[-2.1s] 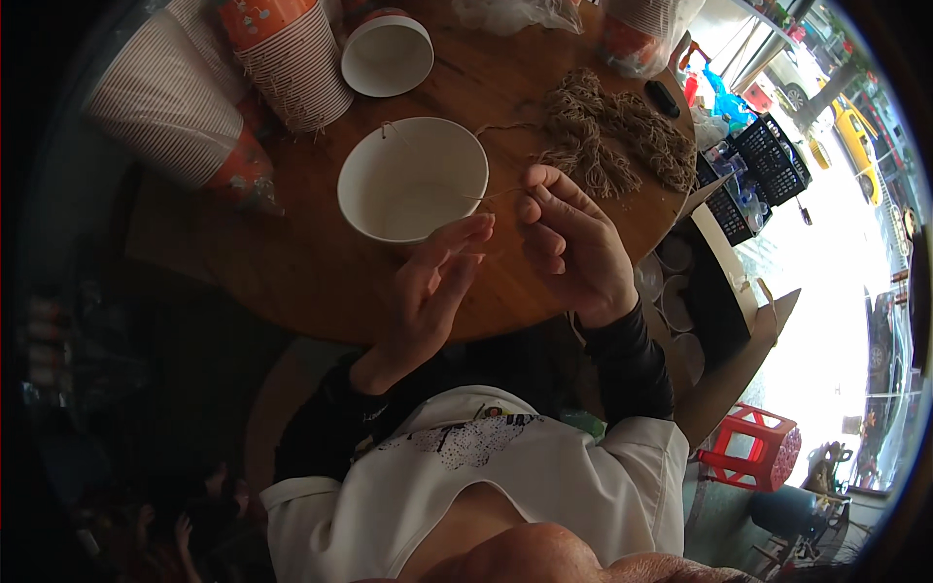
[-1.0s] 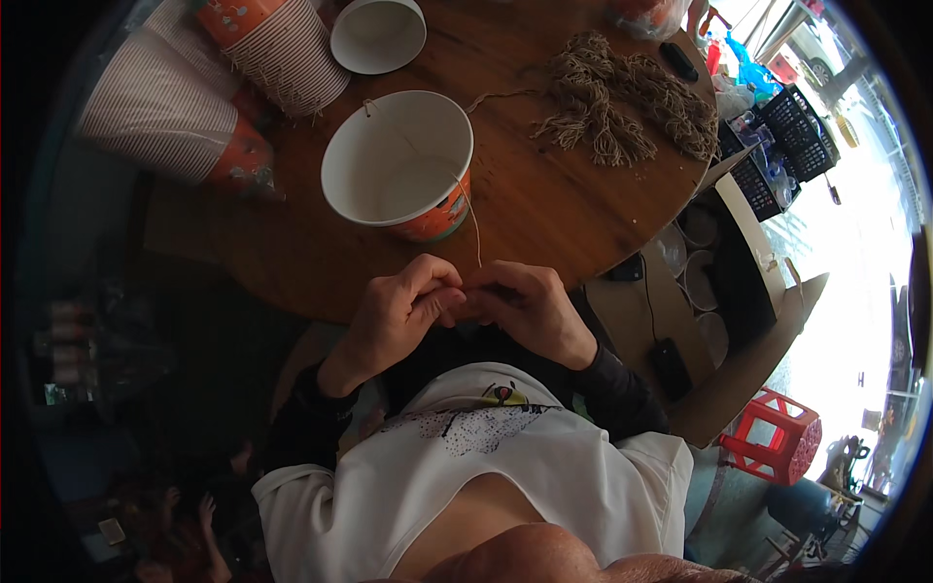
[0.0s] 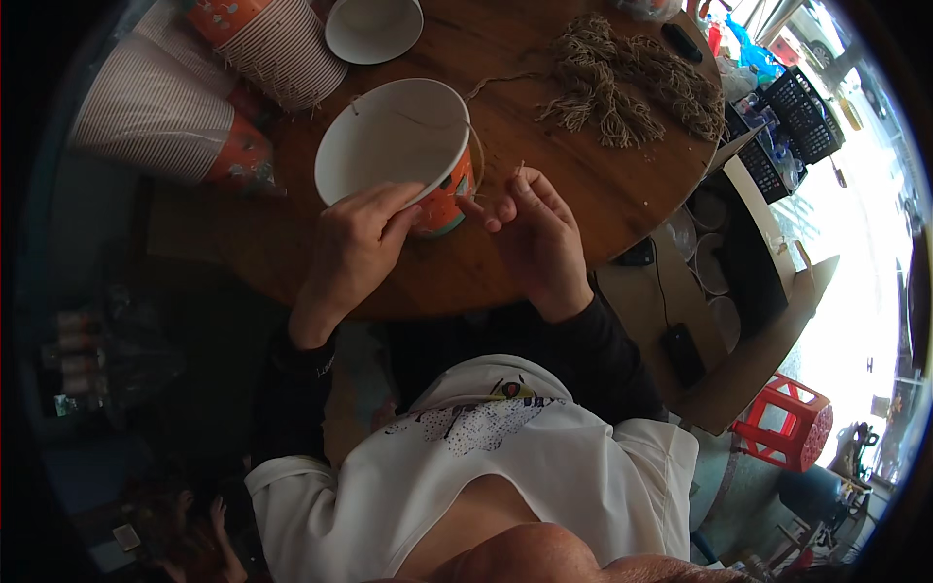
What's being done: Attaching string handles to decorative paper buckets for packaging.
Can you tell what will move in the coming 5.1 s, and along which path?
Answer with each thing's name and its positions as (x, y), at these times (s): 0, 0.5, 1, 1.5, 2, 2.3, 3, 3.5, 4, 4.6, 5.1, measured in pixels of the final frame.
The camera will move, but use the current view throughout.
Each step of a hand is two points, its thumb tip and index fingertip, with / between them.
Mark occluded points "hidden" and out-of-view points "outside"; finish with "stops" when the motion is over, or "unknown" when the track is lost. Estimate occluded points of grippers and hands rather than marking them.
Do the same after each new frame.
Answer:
orange paper bucket with white interior: (398, 156) (388, 168) (392, 162) (396, 163) (402, 154) (402, 154) (403, 154) (396, 165) (386, 181) stops
piece of tan twine: (478, 150) (459, 141) (459, 152) (442, 170) (457, 149) (456, 149) (453, 148) (463, 159) (437, 175) (414, 133) (464, 180)
left hand: (417, 214)/(423, 182) (425, 209)/(433, 180) (428, 210)/(438, 178) (432, 217)/(433, 195) (433, 209)/(418, 204) (432, 210)/(417, 204) (439, 190)/(452, 177) (429, 176)/(432, 175) (419, 171)/(434, 166) (472, 187)/(475, 160) (468, 186)/(477, 194)
right hand: (529, 176)/(518, 179) (500, 183)/(486, 185) (447, 239)/(443, 230) (486, 206)/(482, 205) (467, 213)/(470, 208) (464, 210)/(467, 203) (462, 213)/(460, 200) (483, 199)/(482, 179) (461, 198)/(451, 162) (471, 219)/(433, 163) (490, 219)/(490, 172)

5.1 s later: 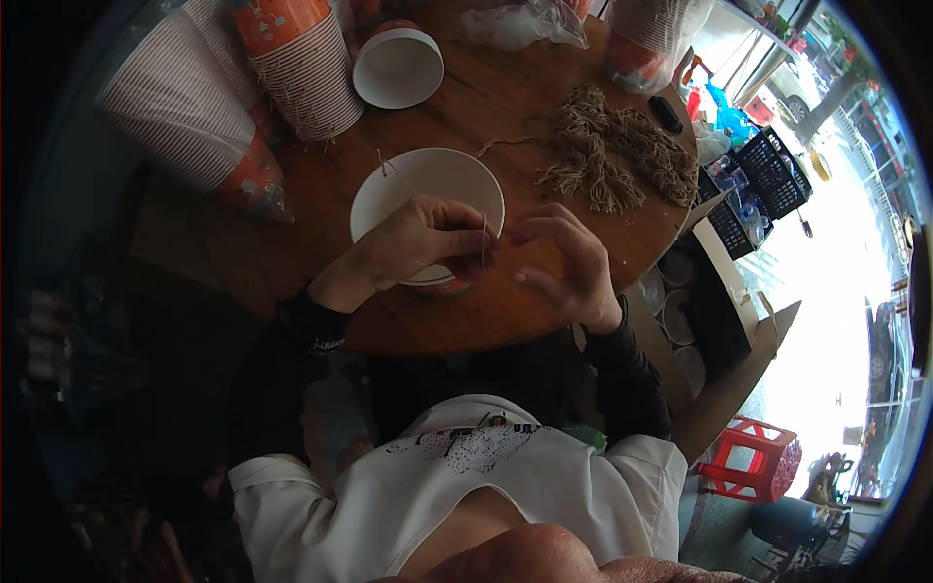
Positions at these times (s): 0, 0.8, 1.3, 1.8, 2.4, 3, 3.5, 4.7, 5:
orange paper bucket with white interior: (427, 217) (427, 217) (418, 227) (405, 223) (395, 222) (393, 209) (409, 205) (426, 204) (424, 215)
piece of tan twine: (483, 233) (452, 243) (425, 216) (426, 217) (428, 212) (410, 210) (429, 207) (456, 201) (461, 203)
left hand: (487, 239)/(492, 246) (453, 255)/(449, 263) (435, 257)/(450, 253) (396, 252)/(400, 258) (397, 251)/(398, 244) (400, 232)/(412, 241) (414, 237)/(420, 239) (455, 242)/(452, 232) (449, 245)/(454, 233)
right hand: (507, 268)/(511, 229) (516, 257)/(513, 246) (443, 247)/(436, 236) (418, 269)/(420, 256) (421, 261)/(423, 249) (421, 251)/(418, 235) (446, 230)/(444, 224) (469, 222)/(471, 215) (474, 221)/(478, 212)

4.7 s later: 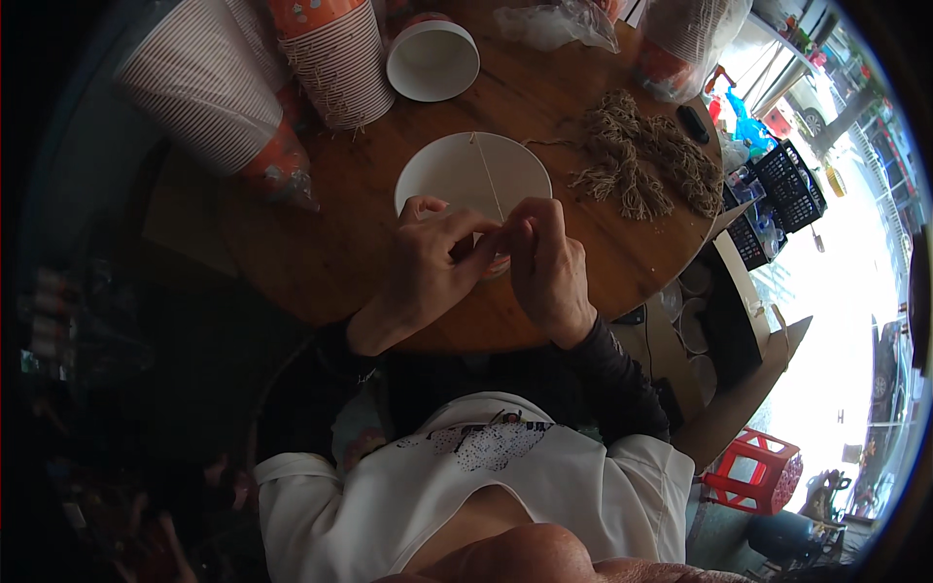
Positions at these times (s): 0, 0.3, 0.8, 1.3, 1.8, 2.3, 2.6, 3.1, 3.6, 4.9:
orange paper bucket with white interior: (474, 201) (470, 212) (467, 219) (478, 211) (469, 193) outside outside outside outside (305, 7)
piece of tan twine: (496, 200) (501, 202) (494, 200) (561, 175) (517, 245) outside hidden hidden hidden hidden
left hand: (499, 241)/(496, 231) (493, 245)/(498, 233) (486, 257)/(485, 243) (470, 282)/(464, 275) (446, 256)/(447, 245) (303, 9)/(304, 10) outside outside outside (402, 87)/(395, 87)
right hand: (515, 222)/(517, 216) (519, 221)/(523, 213) (508, 246)/(505, 231) (577, 191)/(575, 182) (518, 311)/(508, 278) (539, 278)/(537, 267) (540, 277)/(537, 269) (540, 278)/(537, 273) (538, 280)/(535, 274) (499, 113)/(506, 101)

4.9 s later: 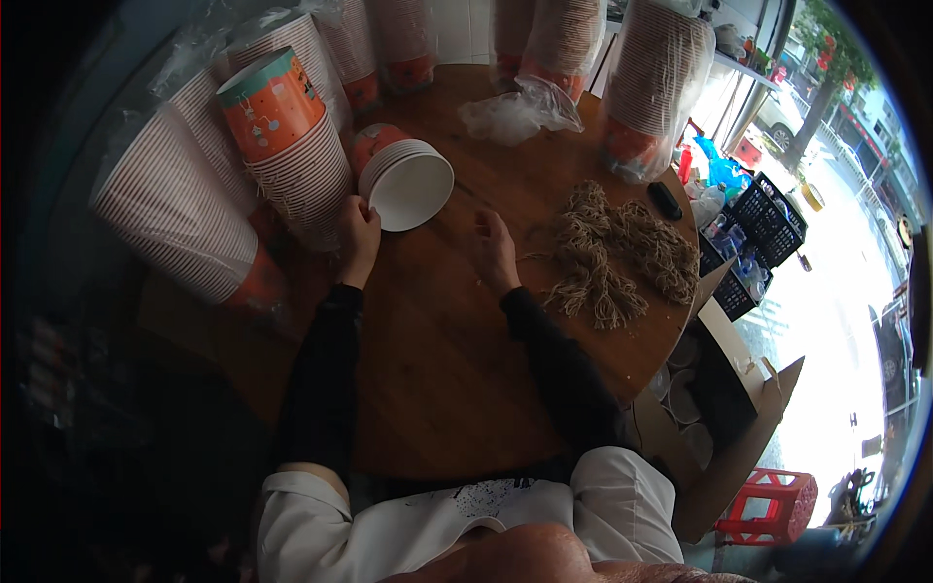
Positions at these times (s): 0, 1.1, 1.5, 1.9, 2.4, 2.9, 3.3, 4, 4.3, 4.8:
orange paper bucket with white interior: (410, 189) (384, 221) (400, 252) stops
piece of tan twine: (536, 257) (536, 257) (497, 269) (517, 292) (531, 264) (518, 276) (516, 273) (529, 268) (526, 279) (531, 266)
left hand: (372, 207)/(364, 208) (346, 246)/(339, 224) (355, 303)/(337, 277) (485, 292)/(485, 278) (516, 288)/(509, 283) (519, 277)/(521, 265) (521, 272)/(518, 271) (515, 272)/(514, 271) (524, 282)/(523, 277) (528, 288)/(543, 265)
right hand: (467, 232)/(474, 217) (489, 223)/(482, 224) (509, 260)/(510, 254) (550, 269)/(549, 269) (543, 254)/(550, 250) (533, 261)/(537, 261) (537, 268)/(533, 263) (559, 260)/(551, 250) (544, 266)/(536, 259) (554, 264)/(547, 256)

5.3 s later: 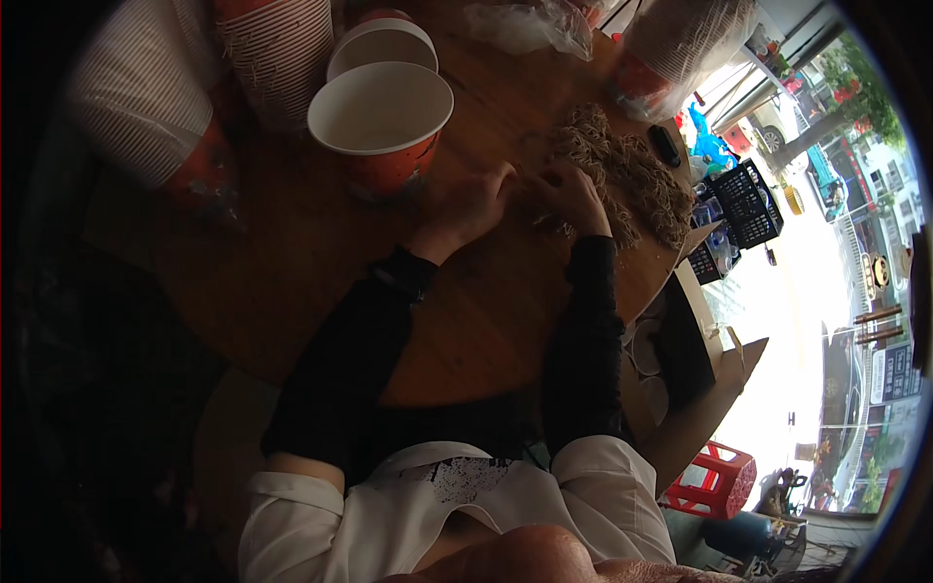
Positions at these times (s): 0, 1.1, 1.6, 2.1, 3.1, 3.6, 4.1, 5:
orange paper bucket with white interior: (382, 125) (382, 125) (382, 125) (382, 125) (382, 125) (382, 125) (383, 120) (392, 146)
piece of tan twine: (522, 176) (541, 183) (465, 241) (489, 208) (532, 188) (535, 189) (477, 218) (531, 203)
left hand: (513, 184)/(514, 176) (518, 181)/(519, 174) (391, 313)/(395, 294) (367, 243)/(369, 235) (420, 168)/(413, 192) (419, 183)/(418, 179) (444, 133)/(436, 98) (427, 179)/(422, 137)
right hand: (538, 182)/(542, 181) (552, 159)/(549, 158) (523, 147)/(524, 139) (391, 241)/(385, 231) (436, 190)/(431, 180) (439, 187)/(441, 181) (490, 140)/(479, 145) (442, 172)/(451, 168)

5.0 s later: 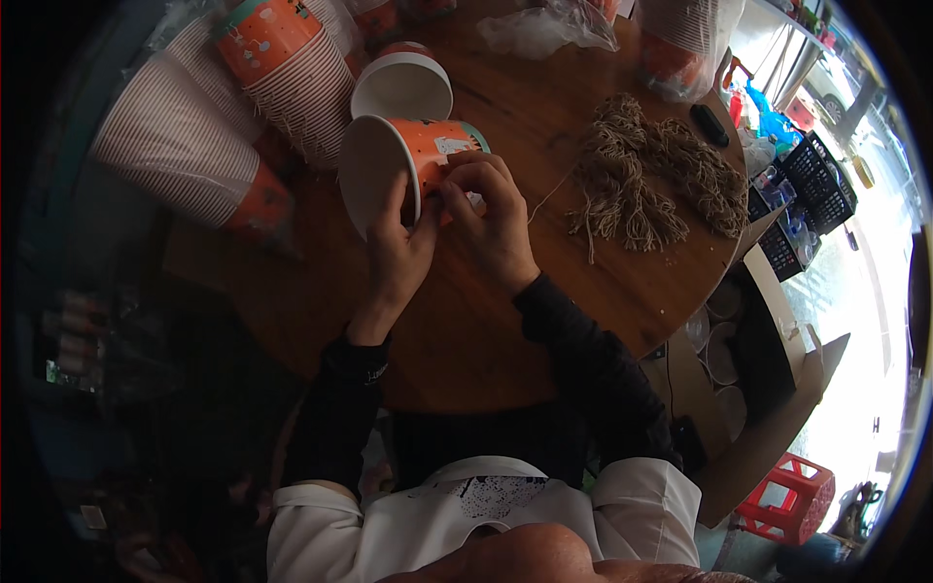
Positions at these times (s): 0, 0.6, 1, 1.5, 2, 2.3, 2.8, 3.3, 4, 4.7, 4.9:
orange paper bucket with white interior: (408, 172) (414, 174) (377, 204) (366, 194) (381, 183) (388, 183) (401, 183) (401, 185) (375, 202) (388, 200) (374, 194)
piece of tan twine: (539, 206) (546, 204) (536, 213) (516, 200) (541, 192) (521, 184) (542, 182) (527, 180) (514, 172) (511, 169) (495, 174)
left hand: (437, 197)/(426, 160) (443, 209)/(446, 181) (426, 197)/(428, 191) (425, 237)/(429, 232) (437, 211)/(438, 201) (447, 213)/(448, 203) (463, 216)/(465, 208) (459, 210)/(463, 207) (446, 208)/(443, 204) (408, 201)/(426, 202) (417, 196)/(430, 186)
right hand: (446, 189)/(453, 184) (448, 190)/(457, 181) (441, 197)/(445, 186) (435, 226)/(433, 218) (478, 215)/(477, 212) (471, 224)/(469, 218) (473, 204)/(471, 196) (475, 211)/(477, 208) (463, 196)/(460, 192) (463, 194)/(462, 185) (444, 205)/(439, 193)

